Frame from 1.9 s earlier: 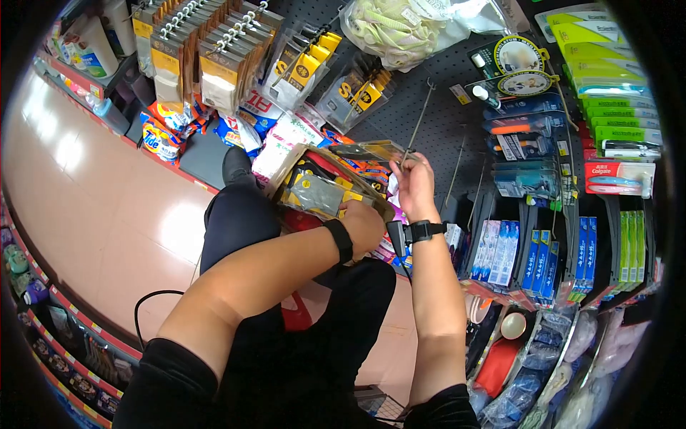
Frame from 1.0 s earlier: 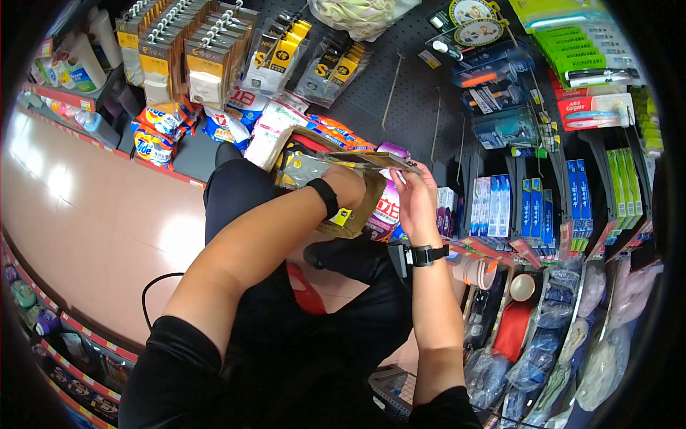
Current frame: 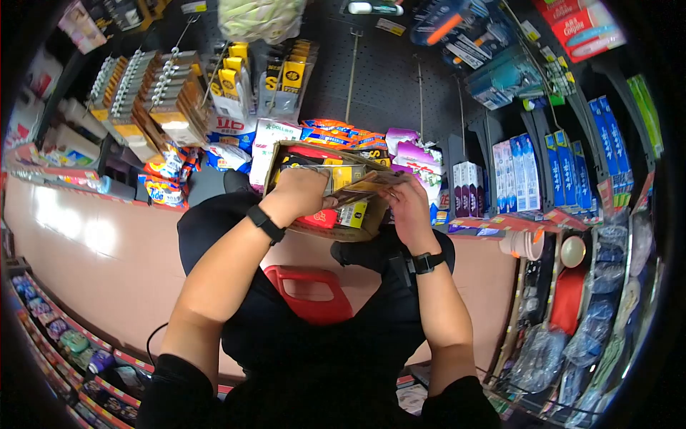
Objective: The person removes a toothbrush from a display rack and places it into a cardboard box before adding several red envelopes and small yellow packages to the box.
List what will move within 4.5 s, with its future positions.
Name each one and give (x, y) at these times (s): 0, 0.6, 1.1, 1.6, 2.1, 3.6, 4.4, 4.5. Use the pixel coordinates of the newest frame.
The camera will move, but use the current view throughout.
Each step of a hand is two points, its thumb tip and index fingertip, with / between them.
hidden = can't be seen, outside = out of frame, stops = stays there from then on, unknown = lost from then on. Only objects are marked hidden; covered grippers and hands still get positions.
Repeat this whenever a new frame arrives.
black sock pack with yellow label: (364, 188) (344, 171) (335, 175) (325, 184) stops
gray sock pack with yellow label: (281, 86) (281, 86) (281, 86) (281, 86) (281, 86) (275, 111) (271, 144) (268, 145)
left hand: (333, 201)/(320, 181) (316, 165)/(312, 148) (318, 168)/(310, 151) (311, 172)/(302, 159) (313, 144)/(303, 125) (276, 103)/(279, 96) (260, 133)/(276, 112) (256, 134)/(271, 114)
right hand: (398, 185)/(395, 173) (352, 186)/(353, 183) (358, 179)/(359, 168) (332, 152)/(330, 146) (343, 162)/(339, 154) (338, 161)/(335, 155) (321, 174)/(318, 156) (321, 174)/(319, 158)

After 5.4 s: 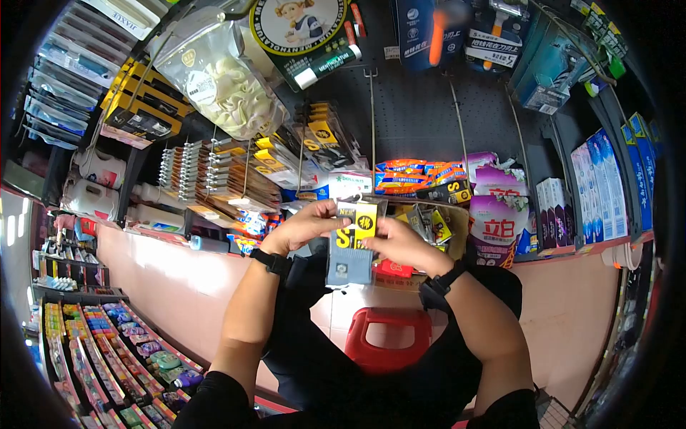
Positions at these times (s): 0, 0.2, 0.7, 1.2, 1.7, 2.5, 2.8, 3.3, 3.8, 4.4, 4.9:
black sock pack with yellow label: (372, 250) (372, 250) (372, 250) (396, 225) (392, 237) (388, 225) (384, 222) (379, 225) (362, 237) stops
gray sock pack with yellow label: (354, 241) (364, 235) (393, 212) (385, 254) hidden hidden hidden hidden hidden hidden hidden
black sock pack with yellow label: (325, 142) (325, 142) (325, 142) (325, 142) (325, 142) (325, 142) (325, 142) (325, 142) (325, 142) (338, 142) (326, 175)
left hand: (349, 224)/(355, 214) (354, 227)/(355, 221) (363, 208)/(363, 203) (368, 255)/(366, 249) (366, 249)/(362, 241) (361, 244)/(359, 234) (359, 244)/(355, 234) (354, 229)/(351, 220) (317, 161)/(300, 143) (326, 159)/(316, 145) (302, 169)/(306, 165)
right hand: (363, 242)/(359, 233) (377, 236)/(379, 223) (411, 204)/(408, 189) (408, 250)/(398, 242) (399, 249)/(398, 241) (404, 257)/(402, 246) (404, 258)/(402, 241) (384, 244)/(387, 240) (369, 228)/(368, 222) stops

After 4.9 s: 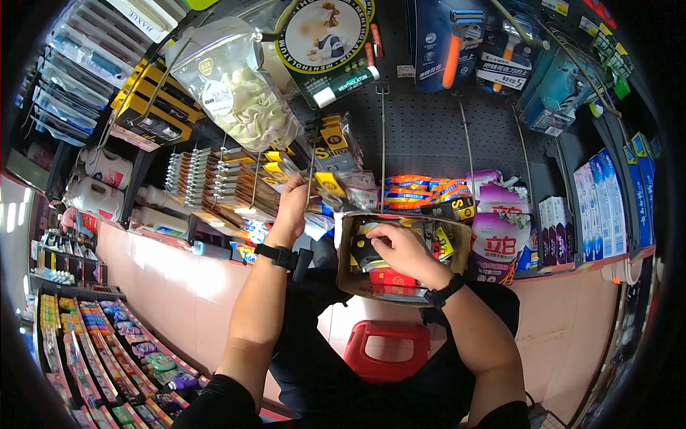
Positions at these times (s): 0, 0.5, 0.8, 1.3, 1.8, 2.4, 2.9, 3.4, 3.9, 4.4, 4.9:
black sock pack with yellow label: (367, 252) (367, 252) (367, 252) (383, 244) (401, 235) (377, 244) stops
black sock pack with yellow label: (334, 190) (320, 231) (340, 260) (374, 239) (385, 260) (393, 286) stops
gray sock pack with yellow label: (337, 145) (337, 145) (337, 145) (337, 145) (337, 145) (337, 145) (337, 145) (350, 155) (354, 150) (338, 178) (329, 212)
left hand: (311, 182)/(315, 179) (312, 207)/(310, 211) (333, 248)/(338, 240) (362, 233)/(366, 223) (378, 249)/(387, 236) (333, 186)/(315, 168) (333, 164)/(312, 143) (344, 161)/(327, 148) (344, 158)/(330, 153) (320, 179)/(320, 164) (315, 199)/(318, 190)
right hand: (375, 241)/(372, 235) (373, 246)/(370, 238) (371, 271)/(362, 244) (389, 232)/(392, 220) (407, 267)/(414, 250) (398, 258)/(403, 245) (389, 256)/(391, 244) stops

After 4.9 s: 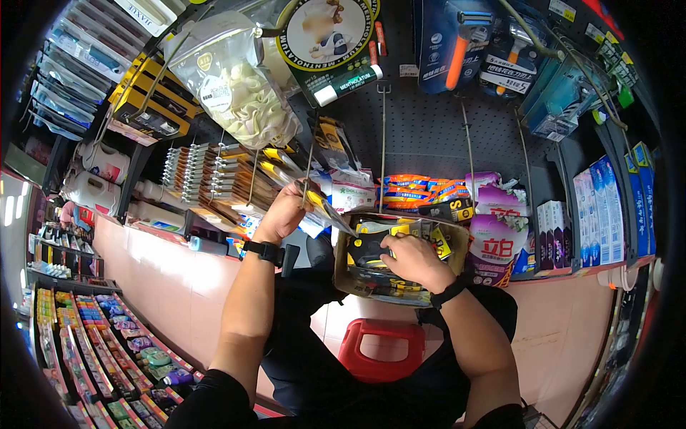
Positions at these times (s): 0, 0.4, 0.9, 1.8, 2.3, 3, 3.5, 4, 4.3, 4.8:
gray sock pack with yellow label: (327, 211) (316, 233) (337, 261) (379, 250) stops
black sock pack with yellow label: (334, 144) (334, 144) (334, 144) (334, 144) (334, 144) (334, 144) (338, 141) (341, 136) (347, 147) (334, 174)
left hand: (313, 198)/(316, 189) (303, 231)/(306, 215) (326, 258)/(333, 248) (362, 240)/(372, 226) (322, 172)/(305, 151) (339, 161)/(322, 143) (332, 157)/(332, 154) (336, 159)/(329, 147) (331, 163)/(320, 162) (312, 177)/(316, 166)
right hand: (385, 256)/(387, 245) (384, 256)/(386, 245) (385, 256)/(380, 242) (405, 252)/(409, 236) (395, 248)/(401, 233) (394, 253)/(397, 241) (394, 254)/(396, 242) unknown

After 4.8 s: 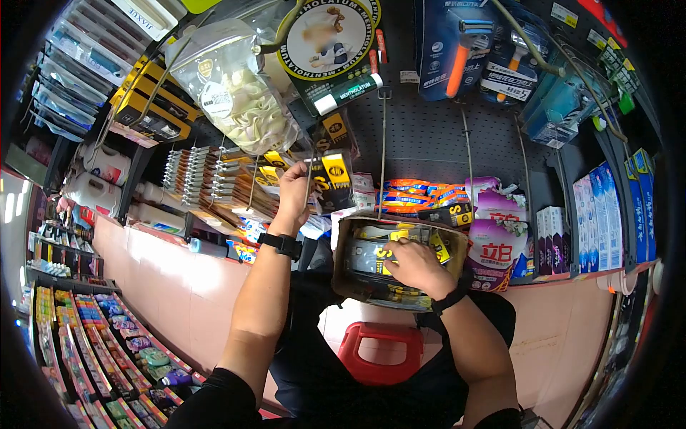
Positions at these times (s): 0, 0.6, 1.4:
black sock pack with yellow label: (333, 180) (314, 225) (369, 239)
left hand: (312, 181)/(316, 171) (315, 204)/(307, 208) (359, 231)/(369, 223)
right hand: (388, 261)/(391, 248) (386, 262)/(388, 249) (384, 243)/(386, 229)

